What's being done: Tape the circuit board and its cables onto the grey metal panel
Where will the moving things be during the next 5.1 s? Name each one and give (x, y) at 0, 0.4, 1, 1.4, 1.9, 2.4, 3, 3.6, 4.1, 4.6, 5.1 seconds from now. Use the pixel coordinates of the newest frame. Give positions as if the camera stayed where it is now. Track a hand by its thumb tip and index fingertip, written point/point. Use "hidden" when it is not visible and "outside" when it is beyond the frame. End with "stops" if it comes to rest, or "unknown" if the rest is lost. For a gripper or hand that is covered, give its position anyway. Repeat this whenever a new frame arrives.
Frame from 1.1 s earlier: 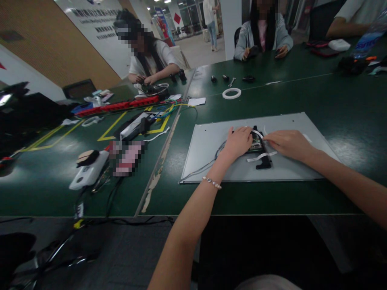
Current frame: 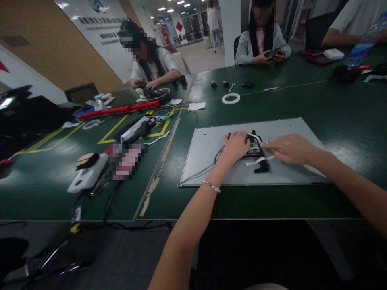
white tape strip: (267, 144) (271, 123) (263, 144) (261, 140) (259, 138) (258, 140) (242, 145) (225, 147) (218, 153) (219, 157) (221, 157)
left hand: (247, 140)/(249, 134) (247, 136)/(249, 130) (261, 138)/(261, 135) (255, 134)/(253, 134) (247, 123)/(253, 137) (251, 140)/(251, 143) (235, 127)/(236, 132) (228, 138)/(225, 137) (221, 138)/(223, 139) (222, 140)/(223, 138) (222, 139)/(221, 141)
right hand: (273, 151)/(264, 150) (277, 136)/(267, 132) (266, 149)/(259, 129) (269, 145)/(258, 138) (271, 141)/(265, 138) (273, 140)/(266, 134) (263, 155)/(255, 153) (243, 155)/(236, 153) (227, 162)/(223, 161) (226, 169)/(220, 162) (222, 171)/(223, 166)

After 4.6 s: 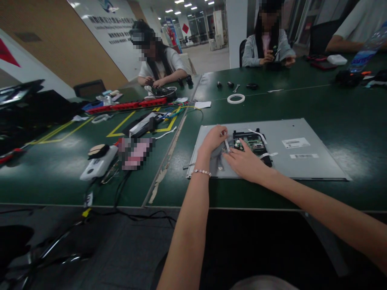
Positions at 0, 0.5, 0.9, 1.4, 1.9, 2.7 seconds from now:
grey metal panel: (262, 150) (262, 150) (262, 150) (262, 150) (263, 150) (270, 149)
left hand: (227, 136)/(228, 134) (226, 135)/(226, 137) (227, 141)/(225, 137) (222, 133)/(222, 135) (223, 124)/(222, 129) (224, 122)/(223, 126)
right hand: (230, 161)/(225, 156) (227, 163)/(227, 159) (224, 168)/(226, 156) (252, 153)/(247, 144) (295, 183)/(281, 155) (298, 178)/(295, 152)

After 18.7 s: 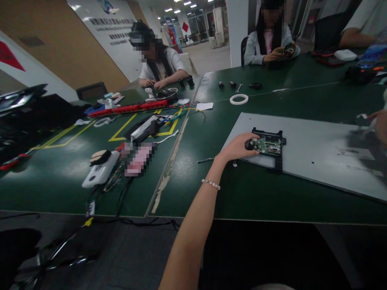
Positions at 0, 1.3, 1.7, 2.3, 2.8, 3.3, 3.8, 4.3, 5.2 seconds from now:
grey metal panel: (308, 151) (280, 156) (279, 156) (272, 151) (271, 151) (271, 151) stops
circuit board in black bracket with cables: (265, 145) (262, 144) (262, 144) (256, 142) (259, 143) (263, 144) stops
white tape strip: hidden (346, 105) (342, 107) (326, 112) (305, 124) (315, 120) (305, 125) (303, 122) (285, 140)
left hand: (258, 152)/(262, 139) (258, 152)/(259, 140) (257, 155)/(259, 140) (251, 153)/(253, 140) (254, 154)/(255, 140) (259, 156)/(258, 141) (261, 157)/(259, 141) (262, 156)/(258, 141) (283, 146)/(283, 150)

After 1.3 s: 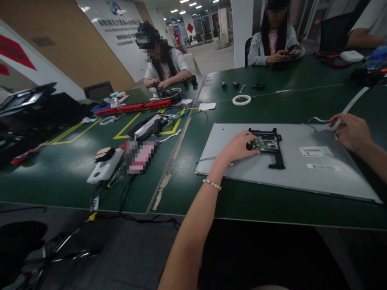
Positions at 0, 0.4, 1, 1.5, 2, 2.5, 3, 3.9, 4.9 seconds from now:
grey metal panel: (281, 157) (280, 157) (273, 152) (272, 152) (272, 151) stops
white tape strip: (350, 106) (347, 109) (329, 114) (308, 125) (318, 121) (308, 126) (305, 123) (287, 141) (281, 152)
left hand: (259, 152)/(260, 141) (258, 155)/(260, 140) (252, 154)/(255, 140) (255, 154)/(257, 141) (260, 157)/(259, 141) (262, 158)/(260, 142) (263, 156)/(260, 141) (284, 146)/(285, 151) (277, 156)/(271, 162)
right hand: (338, 117)/(333, 121) (338, 122)/(334, 123) (326, 124)/(321, 129) (314, 130)/(311, 134) (320, 127)/(314, 130) (315, 129)/(310, 132) (311, 129)/(309, 131) (295, 145)/(293, 143) (287, 152)/(292, 153)

